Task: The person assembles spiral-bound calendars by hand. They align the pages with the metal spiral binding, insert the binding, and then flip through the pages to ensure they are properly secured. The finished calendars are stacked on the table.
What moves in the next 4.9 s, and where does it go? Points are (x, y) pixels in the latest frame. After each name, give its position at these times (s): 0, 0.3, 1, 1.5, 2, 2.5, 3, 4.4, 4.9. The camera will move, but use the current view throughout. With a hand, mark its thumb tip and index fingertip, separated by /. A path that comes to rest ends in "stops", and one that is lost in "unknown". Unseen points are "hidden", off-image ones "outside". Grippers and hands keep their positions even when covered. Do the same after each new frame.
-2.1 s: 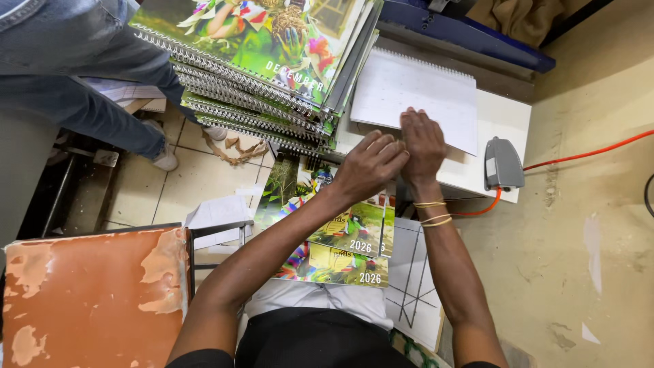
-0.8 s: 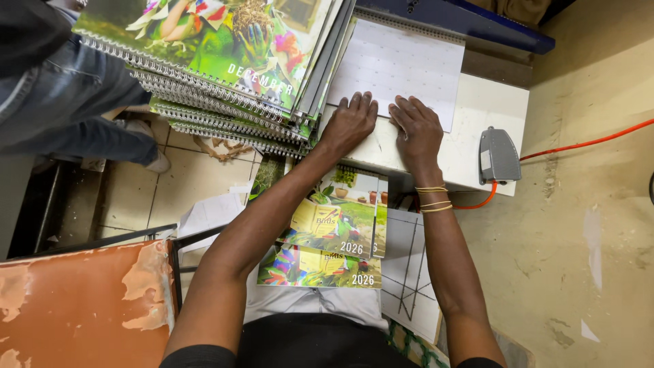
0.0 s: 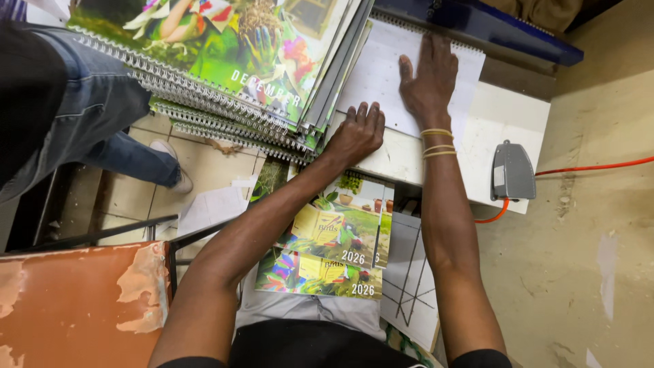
spiral-bound 2026 calendar: (409, 80) (408, 80) (411, 78) (409, 78) (412, 81) (411, 83) (411, 86) (381, 226) (371, 250)
left hand: (363, 128)/(382, 109) (369, 129)/(382, 110) (375, 119)/(381, 112) (375, 119)/(382, 113) (375, 120)/(382, 114) (358, 128)/(381, 107) (383, 120)/(386, 109) (373, 252)/(371, 233) (361, 243)/(357, 241)
right hand: (404, 56)/(427, 35) (402, 52)/(427, 30) (408, 129)/(409, 120) (501, 144)/(506, 135) (508, 144)/(518, 136) (517, 149)/(527, 141) (422, 120)/(400, 110) (399, 247)/(404, 226) (404, 276)/(409, 239)

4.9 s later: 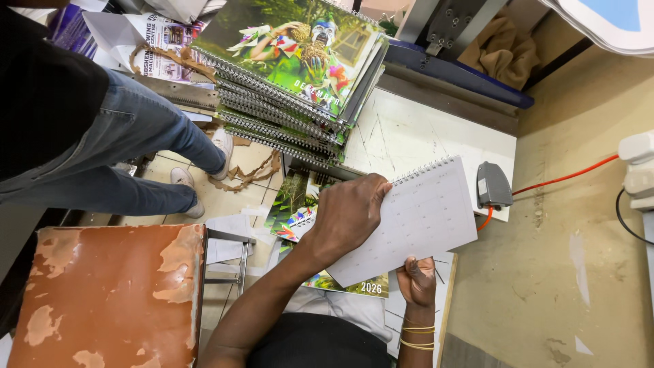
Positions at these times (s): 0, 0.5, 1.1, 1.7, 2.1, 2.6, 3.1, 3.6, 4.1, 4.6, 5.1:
spiral-bound 2026 calendar: (386, 221) (389, 222) (392, 223) (404, 220) (430, 213) (432, 206) (436, 204) (428, 129) (414, 108) (412, 109) (410, 113)
left hand: (386, 187)/(381, 192) (388, 189)/(381, 182) (382, 196)/(377, 185) (372, 204)/(366, 199) (368, 197)/(372, 182) (366, 183)/(375, 169) (372, 169)/(377, 161) (399, 177)/(417, 162) (399, 138)/(401, 134) (403, 142)/(402, 133) (393, 142)/(401, 137)
right hand: (411, 257)/(413, 230) (413, 258)/(415, 229) (416, 260)/(418, 231) (424, 258)/(430, 230) (429, 250)/(440, 224) (429, 245)/(438, 223) (432, 246)/(442, 224) (429, 160)/(432, 154) (411, 134)/(407, 133) (411, 134)/(402, 131) (499, 167)/(499, 160)

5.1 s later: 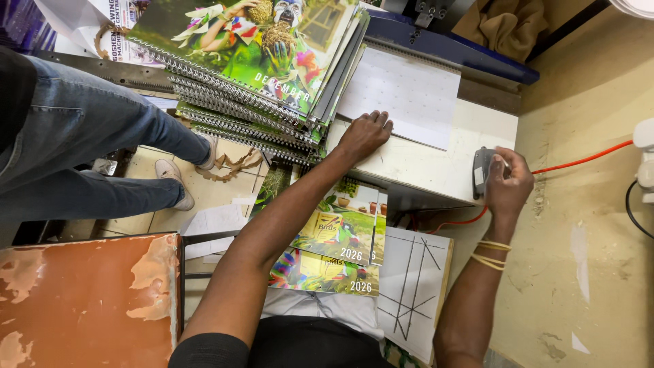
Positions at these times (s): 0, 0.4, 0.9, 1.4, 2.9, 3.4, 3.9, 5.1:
spiral-bound 2026 calendar: (398, 97) (396, 96) (395, 95) (398, 95) (462, 216) (468, 225) (409, 227) (364, 232)
left hand: (379, 130)/(388, 124) (379, 130)/(388, 125) (381, 131)/(389, 124) (382, 134)/(388, 124) (407, 194)/(405, 167) (403, 206)/(404, 191) (413, 211)/(415, 198) (389, 206)/(386, 194)
right hand: (495, 158)/(496, 150) (492, 154)/(493, 146) (487, 152)/(490, 145) (486, 152)/(492, 144) (436, 243)/(438, 220) (430, 246)/(438, 221) (411, 255)/(417, 232) (384, 258)/(386, 225)

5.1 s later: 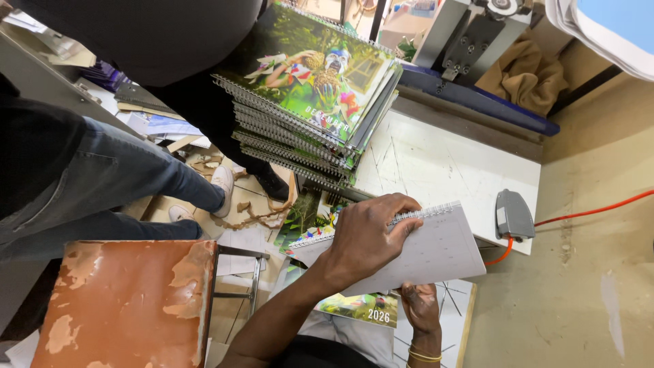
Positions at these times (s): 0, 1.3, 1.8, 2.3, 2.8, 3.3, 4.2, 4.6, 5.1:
spiral-bound 2026 calendar: (390, 251) (385, 254) (377, 250) (378, 251) (383, 250) (427, 227) (422, 229) (430, 232) (430, 244)
left hand: (418, 220)/(416, 210) (426, 222)/(425, 209) (433, 217)/(428, 206) (433, 221)/(430, 209) (442, 222)/(428, 185) (437, 277)/(434, 233) (438, 248)/(423, 207) (428, 235)/(428, 210) (376, 212)/(388, 196)
right hand: (407, 283)/(410, 253) (403, 285)/(409, 253) (396, 285)/(396, 254) (396, 287)/(397, 252) (402, 293)/(411, 308) (451, 259)/(447, 246) (434, 250)/(432, 227) (438, 259)/(444, 225) (468, 261)/(469, 242)

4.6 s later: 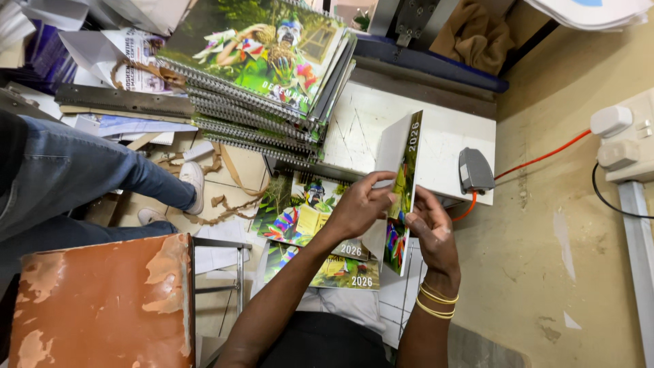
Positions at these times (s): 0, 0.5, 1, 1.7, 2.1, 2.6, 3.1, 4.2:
spiral-bound 2026 calendar: (399, 192) (400, 204) (547, 208) (454, 165) (407, 183) (332, 240) (333, 222) (333, 222)
spiral-bound 2026 calendar: (255, 48) (255, 48) (255, 48) (255, 48) (255, 48) (255, 48) (253, 57) (423, 127)
left hand: (397, 194)/(395, 172) (345, 180)/(355, 163) (385, 256)/(395, 179) (350, 173)/(349, 153) (346, 177)/(323, 161) (294, 226)/(286, 206) (274, 123)/(274, 104) (378, 97)/(374, 114)
right hand: (409, 216)/(411, 185) (437, 216)/(436, 199) (561, 276)/(559, 252) (449, 223)/(459, 194) (444, 243)/(450, 229) (383, 262)/(375, 259) (390, 235)/(395, 230) (507, 163)/(487, 146)

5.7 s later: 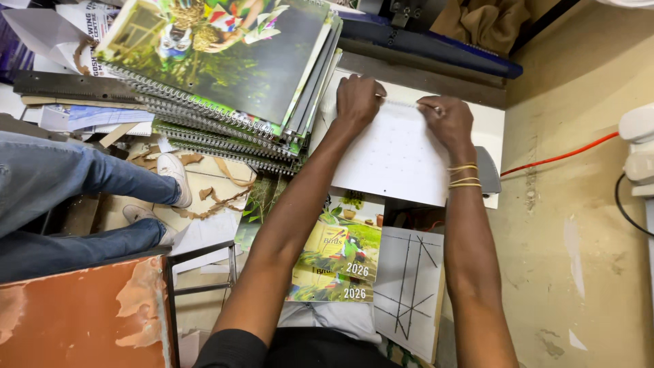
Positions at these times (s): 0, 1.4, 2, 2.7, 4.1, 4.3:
spiral-bound 2026 calendar: (399, 149) (378, 102) stops
left hand: (381, 98)/(387, 95) (371, 80)/(362, 60) (366, 77)/(360, 56) (365, 69)/(355, 50) (351, 142)/(365, 128) (351, 141)/(365, 127)
right hand: (417, 105)/(417, 101) (409, 71)/(408, 85) (389, 79)/(404, 65) (385, 72)/(395, 62) (424, 178)/(423, 170) (465, 153)/(480, 143)

